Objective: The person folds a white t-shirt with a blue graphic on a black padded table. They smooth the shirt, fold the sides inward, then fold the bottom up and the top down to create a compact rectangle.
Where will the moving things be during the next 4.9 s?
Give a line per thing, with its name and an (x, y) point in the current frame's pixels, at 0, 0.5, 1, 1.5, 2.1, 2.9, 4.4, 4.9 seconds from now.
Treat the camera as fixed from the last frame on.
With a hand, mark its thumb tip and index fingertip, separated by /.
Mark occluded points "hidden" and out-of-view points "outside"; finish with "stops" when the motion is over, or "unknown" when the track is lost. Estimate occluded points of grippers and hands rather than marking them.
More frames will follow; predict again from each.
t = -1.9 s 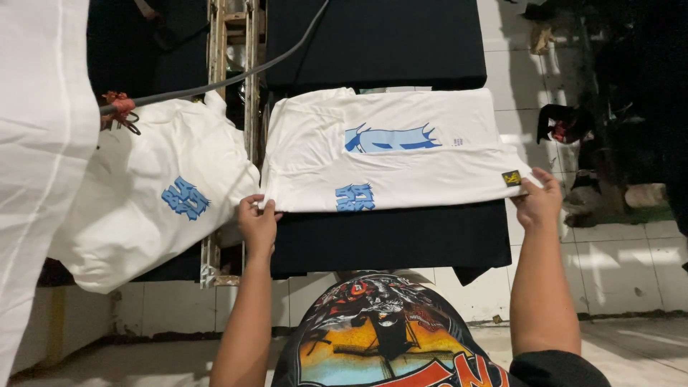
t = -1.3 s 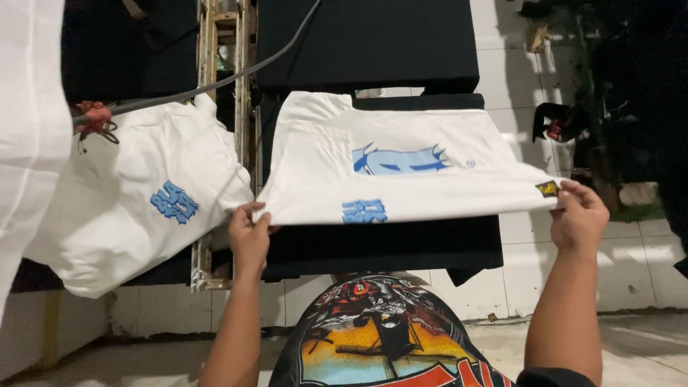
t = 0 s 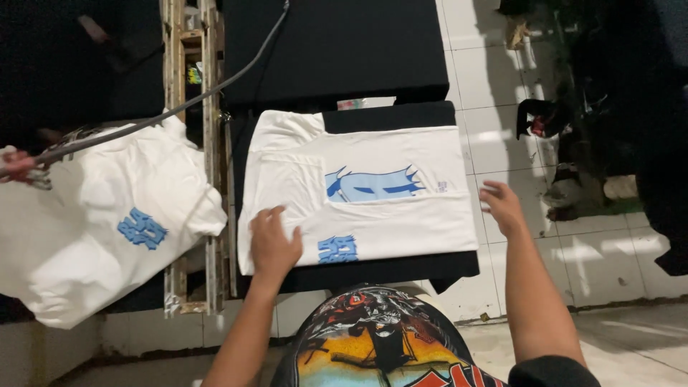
left hand: (297, 229)/(284, 206) (414, 162)/(409, 135) (411, 156)/(408, 128) (405, 178)/(392, 148) (254, 236)/(244, 226) (244, 251)/(242, 251) (342, 220)/(342, 205) (309, 233)/(298, 212)
right hand: (480, 193)/(485, 182) (454, 146)/(447, 135) (463, 134)/(468, 131) (422, 180)/(430, 150) (405, 224)/(407, 197) (402, 252)/(402, 250) (472, 211)/(479, 193) (426, 196)/(424, 178)

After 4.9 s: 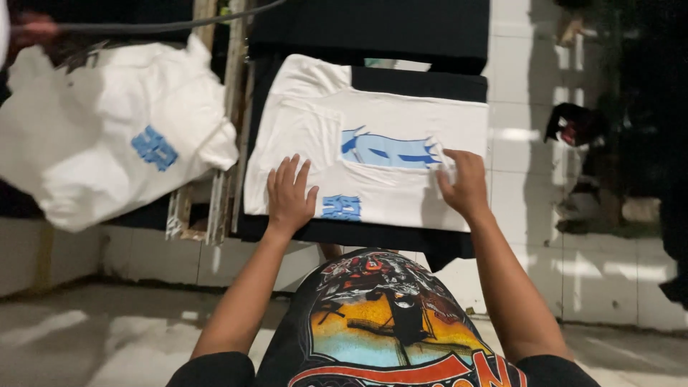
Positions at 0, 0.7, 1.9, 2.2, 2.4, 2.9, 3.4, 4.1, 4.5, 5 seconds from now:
left hand: (317, 186)/(309, 163) (245, 217)/(243, 208) (278, 132)/(277, 117) (289, 114)/(285, 96) (286, 111)/(286, 103) (261, 158)/(263, 155) (256, 201)/(255, 202) (281, 197)/(274, 159) (283, 185)/(260, 148) (314, 203)/(303, 164)
right hand: (441, 172)/(443, 152) (291, 222)/(270, 205) (332, 134)/(346, 114) (335, 127)/(341, 117) (338, 125)/(343, 112) (339, 169)/(334, 162) (325, 204)/(324, 203) (305, 209)/(300, 178) (309, 206)/(311, 171) (334, 195)/(332, 174)

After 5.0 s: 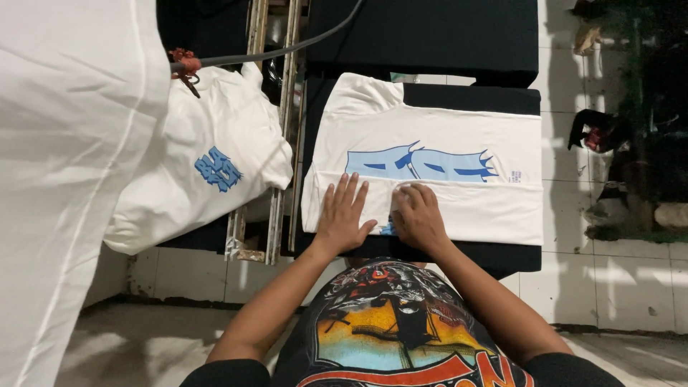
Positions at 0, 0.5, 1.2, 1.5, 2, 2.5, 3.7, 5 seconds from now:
white t-shirt with blue graphic: (424, 172) (424, 172) (424, 172) (424, 172) (425, 175) (426, 176) (430, 198) (425, 203)
left hand: (377, 222)/(364, 182) (364, 214)/(345, 177) (375, 194)/(374, 168) (403, 146)/(416, 127) (413, 117)/(419, 107) (415, 119)/(414, 108) (393, 193)/(392, 200) (316, 157)/(320, 156)
right hand: (393, 212)/(393, 191) (368, 222)/(370, 187) (458, 190)/(467, 165) (537, 170)/(551, 149) (541, 145)/(541, 120) (544, 144)/(542, 138) (575, 217)/(581, 212) (370, 190)/(369, 176)

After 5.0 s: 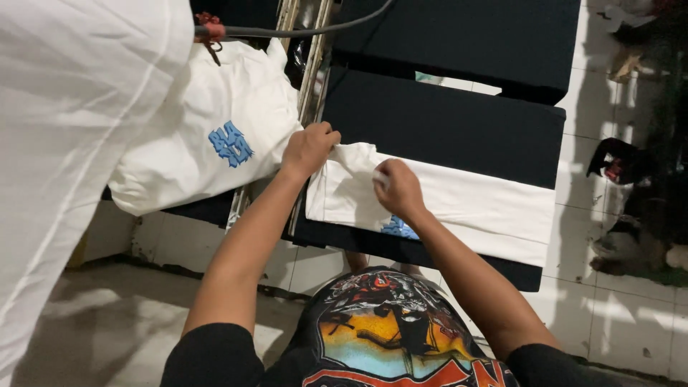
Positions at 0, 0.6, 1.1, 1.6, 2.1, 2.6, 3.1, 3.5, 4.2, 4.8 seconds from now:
left hand: (327, 143)/(332, 142) (322, 134)/(326, 143) (325, 194)/(313, 200) (329, 238)/(320, 230) (322, 241)/(315, 239) (331, 241)/(322, 243) (331, 245)/(322, 245) (329, 248)/(319, 244) (337, 224)/(335, 208) (360, 201)/(343, 165)
right hand: (376, 183)/(378, 169) (349, 254)/(347, 238) (351, 253)/(355, 245) (352, 181)/(346, 170) (343, 181)/(329, 161) (375, 264)/(373, 249) (381, 254)/(377, 248) (384, 262)/(381, 258) (376, 251)/(369, 231) (354, 238)/(365, 195)

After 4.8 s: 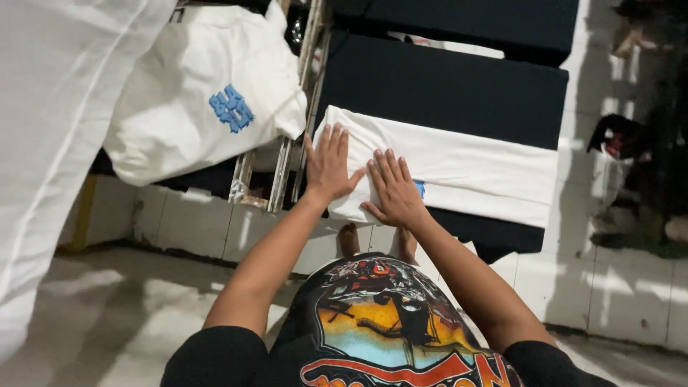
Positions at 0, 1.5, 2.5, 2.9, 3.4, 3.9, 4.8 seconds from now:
left hand: (363, 169)/(346, 132) (333, 126)/(337, 123) (380, 203)/(370, 160) (344, 225)/(372, 190) (337, 218)/(371, 196) (341, 232)/(362, 202) (491, 210)/(503, 174)
right hand: (358, 204)/(369, 162) (331, 225)/(329, 216) (414, 206)/(423, 190) (382, 220)/(383, 214) (391, 223)/(394, 227) (380, 233)/(379, 215) (556, 206)/(544, 208)

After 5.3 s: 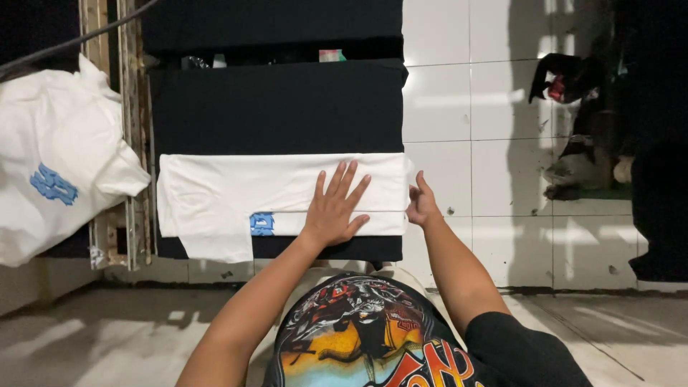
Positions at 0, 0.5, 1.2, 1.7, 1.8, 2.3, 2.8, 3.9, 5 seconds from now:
white t-shirt with blue graphic: (284, 197) (285, 196) (292, 197) (299, 203) (300, 204) (303, 206) (294, 212) (240, 211) (252, 207)
left hand: (371, 216)/(371, 176) (372, 216)/(372, 175) (371, 217)/(371, 176) (398, 213)/(403, 173) (399, 213)/(404, 174) (400, 214)/(405, 176) (406, 202)/(409, 163) (292, 187)/(304, 182) (317, 170)/(307, 163)
right hand: (420, 168)/(392, 178) (406, 178)/(404, 178) (418, 172)/(410, 172) (432, 209)/(432, 172) (436, 207)/(434, 174) (442, 193)/(438, 173) (437, 197)/(435, 171) (330, 212)/(330, 181) (368, 166)/(364, 154)

